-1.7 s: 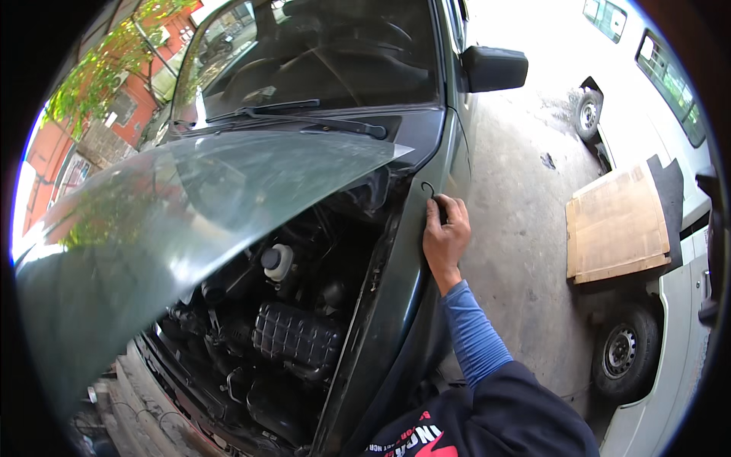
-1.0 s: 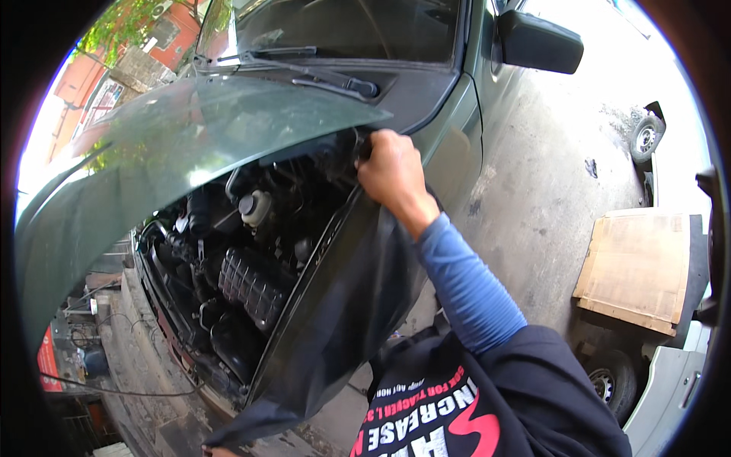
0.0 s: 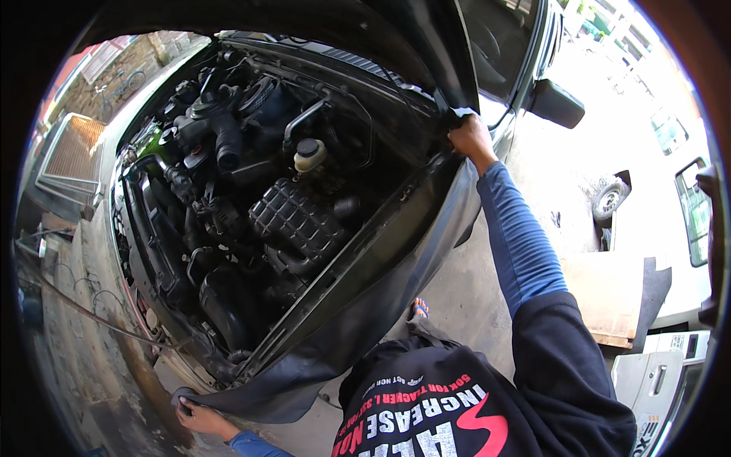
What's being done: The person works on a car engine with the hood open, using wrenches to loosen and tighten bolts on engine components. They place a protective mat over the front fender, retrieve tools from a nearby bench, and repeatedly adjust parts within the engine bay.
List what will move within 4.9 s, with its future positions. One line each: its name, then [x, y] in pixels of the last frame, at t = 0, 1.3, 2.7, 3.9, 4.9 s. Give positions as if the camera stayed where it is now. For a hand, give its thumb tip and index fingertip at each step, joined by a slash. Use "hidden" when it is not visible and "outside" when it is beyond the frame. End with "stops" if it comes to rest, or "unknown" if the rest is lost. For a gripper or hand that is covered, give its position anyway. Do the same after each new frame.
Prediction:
black protective fender mat: [371, 318] [425, 250] [362, 322] [325, 369] [273, 378]
left hand: [180, 396]/[180, 402] [403, 141]/[407, 137] [234, 415]/[226, 423] [219, 387]/[221, 385] [163, 325]/[160, 329]
right hand: [454, 130]/[461, 125] [442, 145]/[444, 142] [465, 155]/[468, 141] [474, 141]/[489, 130] [477, 161]/[493, 151]

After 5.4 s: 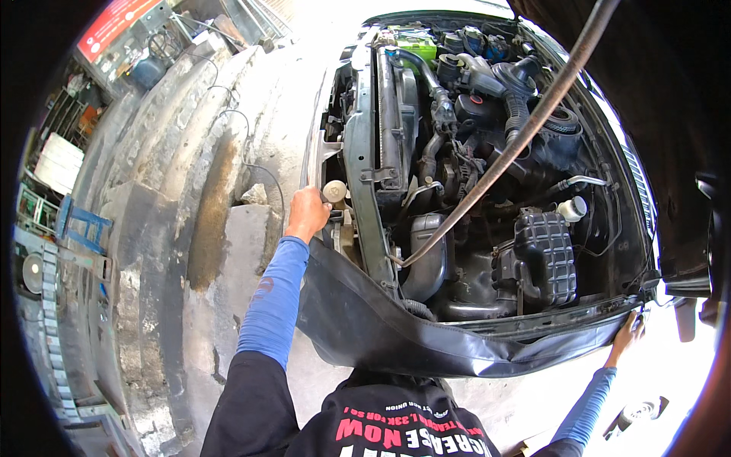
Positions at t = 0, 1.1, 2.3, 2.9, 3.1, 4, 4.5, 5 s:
black protective fender mat: [428, 346] [444, 349] [565, 399] [536, 394] [519, 383] [501, 351] [481, 348] [424, 331]
left hand: [327, 205]/[317, 200] [316, 218]/[315, 203] outside unknown
right hand: [634, 311]/[642, 313] [631, 323]/[640, 322] [584, 363]/[589, 356] [559, 349]/[565, 334] [550, 345]/[556, 328] [555, 353]/[558, 337] [557, 338]/[561, 320] [557, 321]/[564, 304]

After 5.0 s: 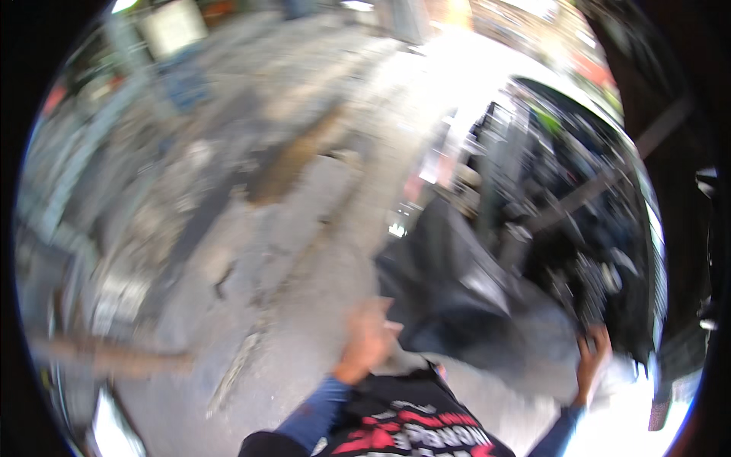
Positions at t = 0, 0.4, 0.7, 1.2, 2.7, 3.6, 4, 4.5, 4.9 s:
silver combination wrench: hidden hidden hidden [146, 145] [147, 138] [143, 103] [216, 193] [577, 288] [561, 243]
silver ring-end wrench: hidden hidden hidden [147, 142] [145, 135] [125, 120] [184, 201] [537, 241] [547, 248]
left hand: [398, 324]/[388, 299] [290, 305]/[282, 293] [307, 268]/[305, 256] [215, 199]/[213, 200] [163, 162]/[167, 161] [197, 181]/[219, 185] [286, 276]/[295, 287] [496, 304]/[499, 297] [496, 290]/[498, 279]
right hand: [583, 341]/[591, 328] [543, 322]/[562, 312] [533, 283]/[556, 281] [248, 189]/[247, 183] [239, 151]/[245, 153] [189, 198]/[206, 196] [260, 287]/[282, 290] [508, 365]/[516, 360] [543, 261]/[541, 264]

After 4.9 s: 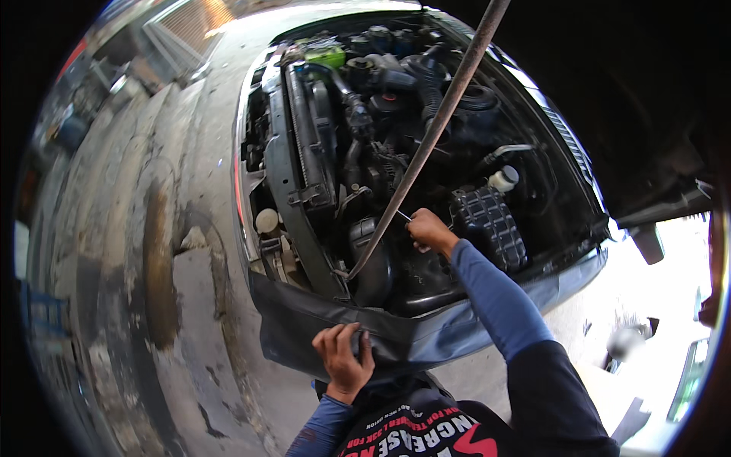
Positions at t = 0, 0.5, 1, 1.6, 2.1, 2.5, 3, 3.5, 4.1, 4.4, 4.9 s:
silver combination wrench: [407, 218] [390, 203] [379, 192] [377, 189] [376, 187] [378, 190] [374, 186] stops
left hand: [366, 335]/[358, 325] [356, 338]/[348, 328] [363, 344]/[357, 332] [370, 346]/[364, 331] stops
right hand: [409, 226]/[408, 230] [384, 204]/[383, 207] [387, 197]/[385, 202] [385, 207]/[394, 207] [388, 194]/[392, 198] [387, 207]/[395, 207] [388, 196]/[393, 199] stops

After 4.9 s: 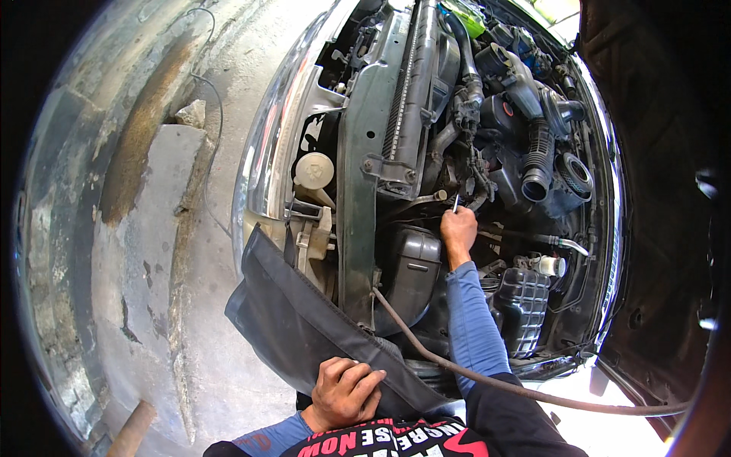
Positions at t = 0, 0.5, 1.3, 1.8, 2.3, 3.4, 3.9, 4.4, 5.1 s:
silver ring-end wrench: hidden hidden hidden hidden hidden [345, 227] [352, 255] stops
left hand: [374, 385]/[382, 372] [375, 386]/[383, 372] [374, 387]/[384, 374] [376, 387]/[383, 373] [373, 384]/[380, 372] [352, 229]/[340, 227] [357, 251]/[350, 240] stops
right hand: [448, 210]/[449, 214] [435, 210]/[443, 215] [453, 209]/[452, 215] [443, 209]/[446, 215] [449, 207]/[446, 212] [467, 199]/[461, 195] [465, 190]/[458, 182] [472, 186]/[462, 179] [471, 185]/[461, 179]

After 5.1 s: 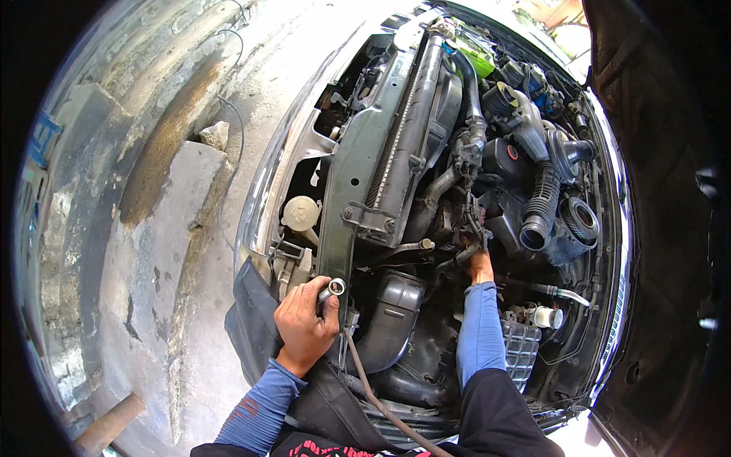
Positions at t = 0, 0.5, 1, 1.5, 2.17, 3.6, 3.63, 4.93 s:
silver ring-end wrench: [327, 292] [324, 293] [369, 271] [481, 245] [457, 246] [447, 224] [444, 224] [463, 209]
left hand: [333, 292]/[325, 280] [330, 291]/[325, 280] [375, 277]/[371, 260] [476, 248]/[483, 234] [463, 242]/[468, 231] [455, 228]/[458, 228] [453, 229]/[457, 229] [459, 233]/[454, 216]
right hand: [471, 230]/[462, 223] [469, 237]/[460, 231] [466, 232]/[457, 226] [461, 235]/[453, 230] [455, 235]/[452, 227] [459, 237]/[453, 229] [458, 235]/[452, 228] [465, 238]/[458, 230]

